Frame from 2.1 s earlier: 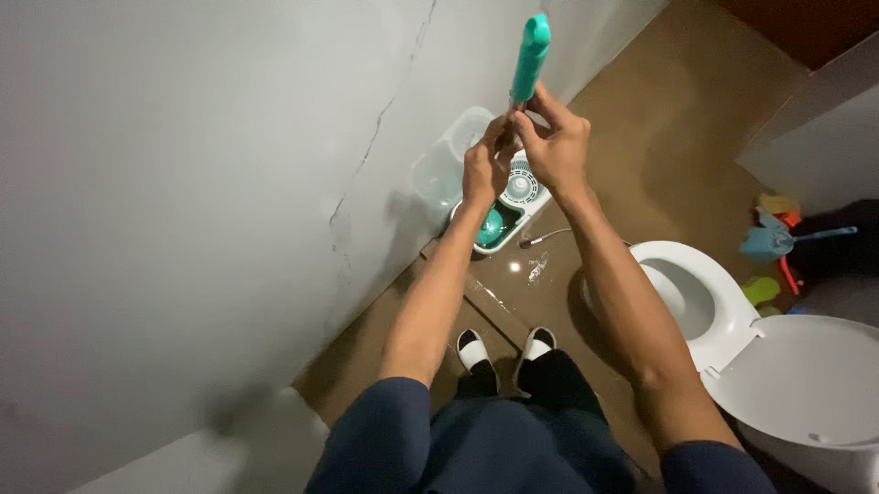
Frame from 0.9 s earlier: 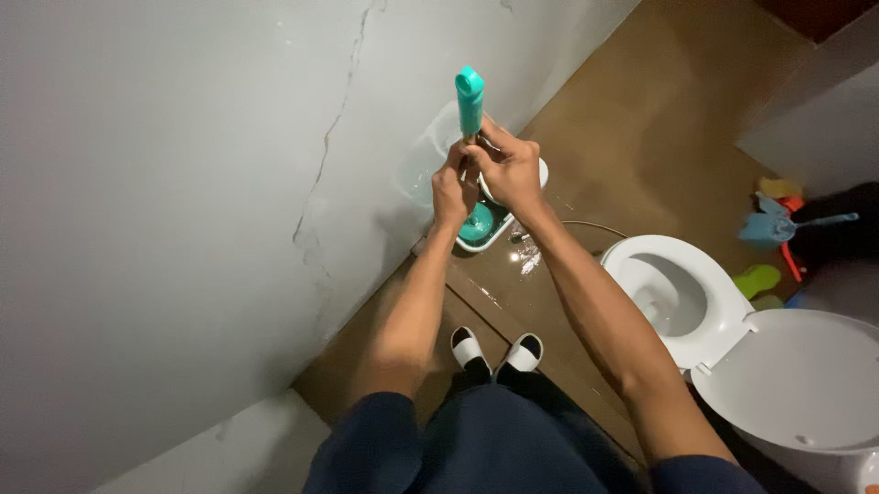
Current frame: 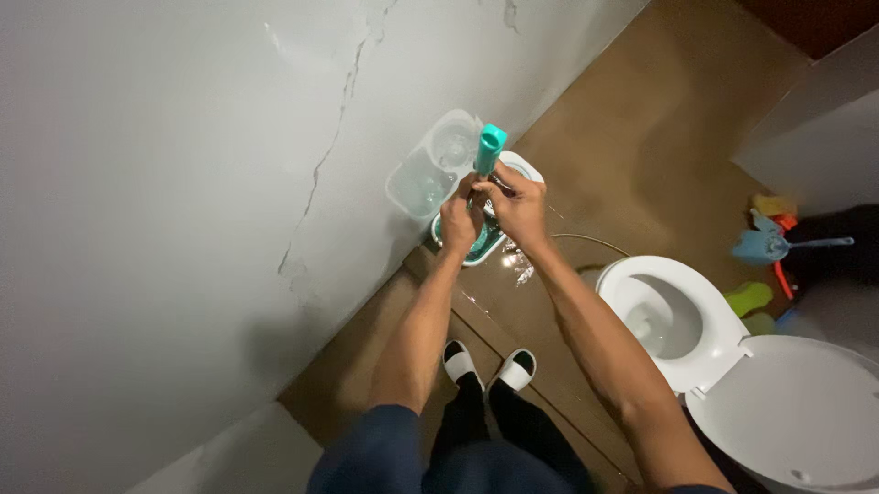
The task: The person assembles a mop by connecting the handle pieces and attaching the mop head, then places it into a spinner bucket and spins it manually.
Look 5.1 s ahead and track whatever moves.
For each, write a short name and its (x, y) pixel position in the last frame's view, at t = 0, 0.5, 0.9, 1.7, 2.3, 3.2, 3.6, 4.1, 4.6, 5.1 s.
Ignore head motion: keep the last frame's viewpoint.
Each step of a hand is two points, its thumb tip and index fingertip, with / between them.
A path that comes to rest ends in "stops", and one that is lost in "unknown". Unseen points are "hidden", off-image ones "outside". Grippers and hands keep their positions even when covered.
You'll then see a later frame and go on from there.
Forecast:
teal spin mop with metal handle: (479, 192) (471, 161) (474, 153) (473, 181) (486, 176) (482, 245) (485, 240) (487, 247) (488, 251) (488, 258)
left hand: (478, 192)/(475, 174) (473, 165)/(467, 147) (472, 162)/(470, 142) (468, 169)/(471, 182) (483, 178)/(481, 164) (492, 163)/(461, 111) (502, 150)/(475, 104) (505, 158)/(473, 115) (507, 165)/(489, 126) (504, 171)/(496, 132)
right hand: (478, 184)/(483, 156) (471, 150)/(477, 124) (473, 148)/(477, 126) (471, 174)/(472, 165) (483, 167)/(484, 153) (480, 163)/(478, 134) (486, 151)/(487, 121) (491, 160)/(489, 138) (492, 166)/(497, 139) (494, 174)/(497, 153)

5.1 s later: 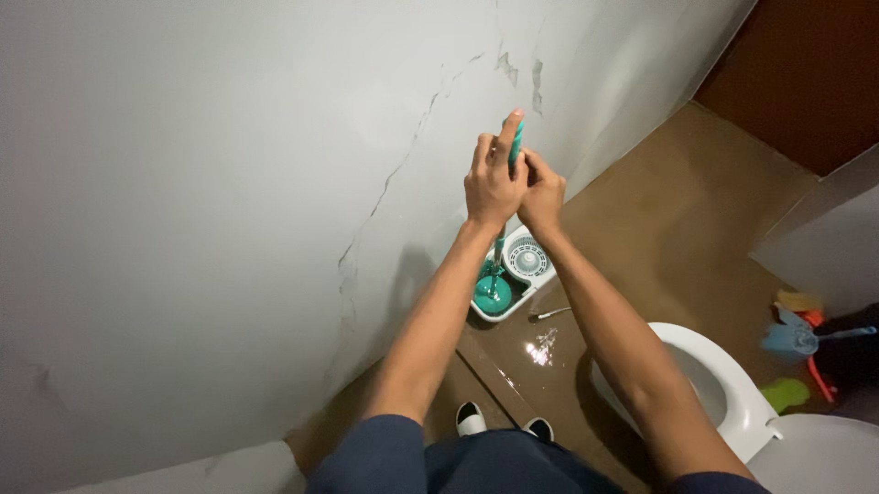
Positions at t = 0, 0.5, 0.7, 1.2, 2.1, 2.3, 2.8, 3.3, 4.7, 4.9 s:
teal spin mop with metal handle: (501, 224) (502, 224) (502, 225) (503, 224) (506, 224) (506, 226) (500, 221) (501, 208) (508, 194) (509, 193)
left hand: (519, 158)/(517, 115) (520, 159)/(515, 117) (521, 157)/(516, 116) (522, 160)/(516, 119) (529, 176)/(524, 141) (526, 179)/(520, 144) (516, 180)/(510, 147) (513, 170)/(506, 140) (518, 160)/(514, 133) (523, 154)/(516, 125)
right hand: (513, 163)/(516, 150) (514, 165)/(515, 158) (513, 165)/(515, 157) (512, 169)/(512, 165) (517, 183)/(517, 182) (515, 184)/(515, 186) (507, 187)/(508, 188) (506, 178)/(507, 180) (512, 169)/(516, 169) (515, 168)/(515, 165)

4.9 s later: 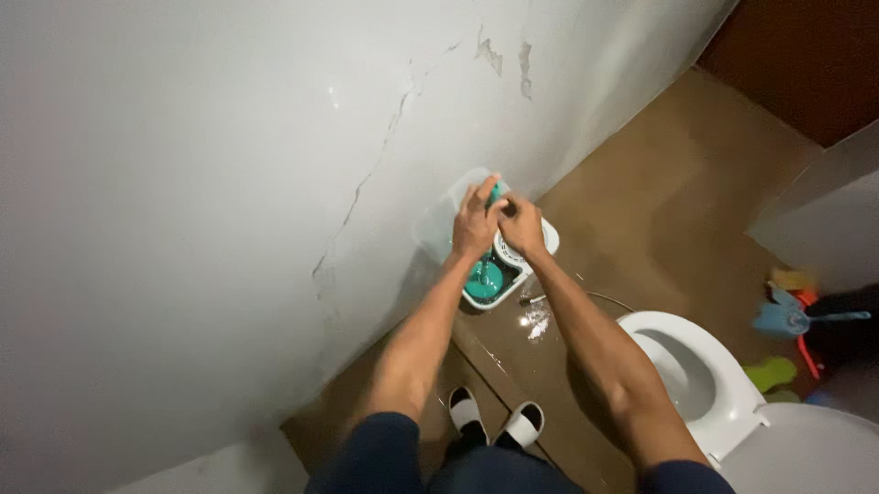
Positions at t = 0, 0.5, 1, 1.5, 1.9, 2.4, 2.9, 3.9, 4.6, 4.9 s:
teal spin mop with metal handle: (489, 242) (493, 221) (492, 223) (489, 234) (487, 234) (481, 235) (479, 231) (478, 230) (483, 224) (486, 221)
left hand: (505, 199)/(495, 170) (512, 140)/(493, 80) (510, 139)/(494, 78) (506, 155)/(488, 99) (507, 153)/(493, 103) (495, 148)/(481, 106) (496, 142)/(481, 100) (497, 154)/(481, 118) (506, 164)/(493, 131) (507, 163)/(493, 132)
right hand: (498, 208)/(499, 203) (497, 146)/(504, 144) (494, 149)/(508, 117) (490, 168)/(500, 134) (495, 168)/(504, 143) (486, 168)/(495, 153) (490, 166)/(496, 154) (487, 176)/(493, 166) (494, 178)/(500, 176) (496, 179)/(500, 176)

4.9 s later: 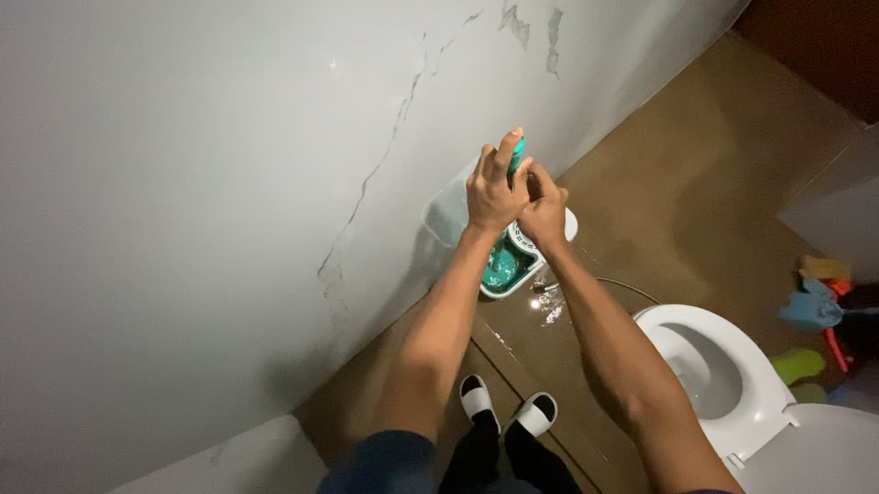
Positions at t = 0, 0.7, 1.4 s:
left hand: (527, 159)/(514, 129) (520, 169)/(507, 146) (516, 182)/(507, 160)
right hand: (514, 175)/(518, 171) (509, 183)/(516, 181) (507, 193)/(513, 189)

